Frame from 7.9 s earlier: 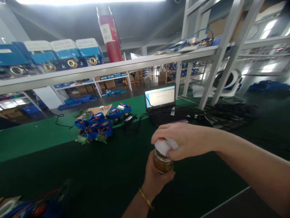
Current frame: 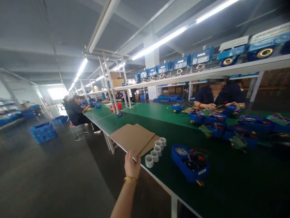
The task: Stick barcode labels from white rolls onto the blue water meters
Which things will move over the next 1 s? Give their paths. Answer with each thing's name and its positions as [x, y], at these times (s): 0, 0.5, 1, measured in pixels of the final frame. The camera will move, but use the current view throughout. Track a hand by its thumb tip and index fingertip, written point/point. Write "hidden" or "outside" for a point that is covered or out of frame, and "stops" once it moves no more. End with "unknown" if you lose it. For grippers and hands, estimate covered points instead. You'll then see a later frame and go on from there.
brown cardboard sheets: [135, 138] [126, 132] [126, 132]
left hand: [140, 157]/[140, 150] [136, 146]/[135, 143] [135, 144]/[133, 141]

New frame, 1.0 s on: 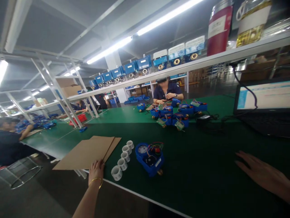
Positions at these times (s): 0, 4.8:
brown cardboard sheets: [88, 153] [109, 106]
left hand: [102, 164]/[101, 161] [98, 172]/[97, 167]

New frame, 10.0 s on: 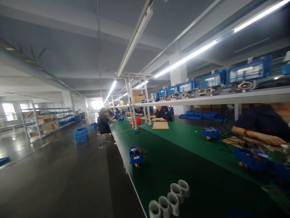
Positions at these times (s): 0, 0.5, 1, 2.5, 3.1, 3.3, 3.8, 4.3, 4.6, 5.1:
white barcode label roll: [155, 210] [155, 210] [155, 210] [155, 210] [161, 215] outside [155, 201] [160, 199] [160, 197] [161, 194]
white barcode label roll: [164, 206] [164, 206] [164, 206] [164, 206] [164, 206] [164, 206] [164, 206] [164, 206] [165, 199] hidden
white barcode label roll: [173, 203] [173, 203] [173, 203] [173, 203] [173, 203] [173, 203] [173, 203] [173, 203] [173, 203] [170, 193]

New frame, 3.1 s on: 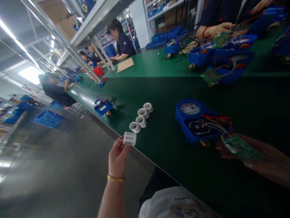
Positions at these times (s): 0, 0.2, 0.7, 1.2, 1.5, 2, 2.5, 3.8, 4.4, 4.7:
green circuit board with wires: [241, 149] [241, 148] [240, 148] [240, 148] [240, 148] [238, 149] [236, 148] [232, 149] [231, 148] [230, 147]
white barcode label roll: [130, 139] [133, 140] [126, 132] [127, 131] [126, 129] [125, 128] [123, 126] stops
white barcode label roll: [148, 108] [148, 108] [148, 108] [148, 108] [148, 108] [148, 108] [148, 108] [148, 108] [126, 101] [115, 123]
left hand: [128, 144]/[128, 140] [131, 146]/[132, 142] [127, 136]/[126, 134] [132, 132]/[127, 126] [139, 126]/[137, 120] [139, 123]/[138, 122] [143, 115]/[142, 111] [139, 117]/[132, 108] [127, 104]/[128, 102] [114, 123]/[115, 122]
right hand: [242, 157]/[224, 141] [242, 159]/[225, 142] [240, 160]/[224, 141] [241, 160]/[224, 140] [241, 160]/[223, 142] [244, 160]/[222, 141] [245, 160]/[222, 140] [245, 166]/[222, 142] unknown

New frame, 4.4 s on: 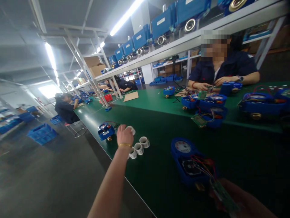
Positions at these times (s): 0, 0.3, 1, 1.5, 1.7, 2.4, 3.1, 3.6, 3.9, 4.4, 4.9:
green circuit board with wires: [226, 197] [224, 196] [221, 197] [229, 205] stops
white barcode label roll: [144, 142] [144, 142] [148, 137] [155, 144] [171, 155] [175, 151] [176, 151] [174, 151] stops
white barcode label roll: [130, 130] [116, 149] stops
left hand: [131, 133]/[132, 132] [115, 149]/[116, 149] [149, 139]/[149, 140] [153, 151]/[154, 148] [173, 162]/[175, 159] [176, 158]/[174, 153] [178, 161]/[178, 157] [175, 159]/[175, 157] [177, 160]/[177, 158] [173, 158]/[171, 155] [174, 159]/[173, 156]

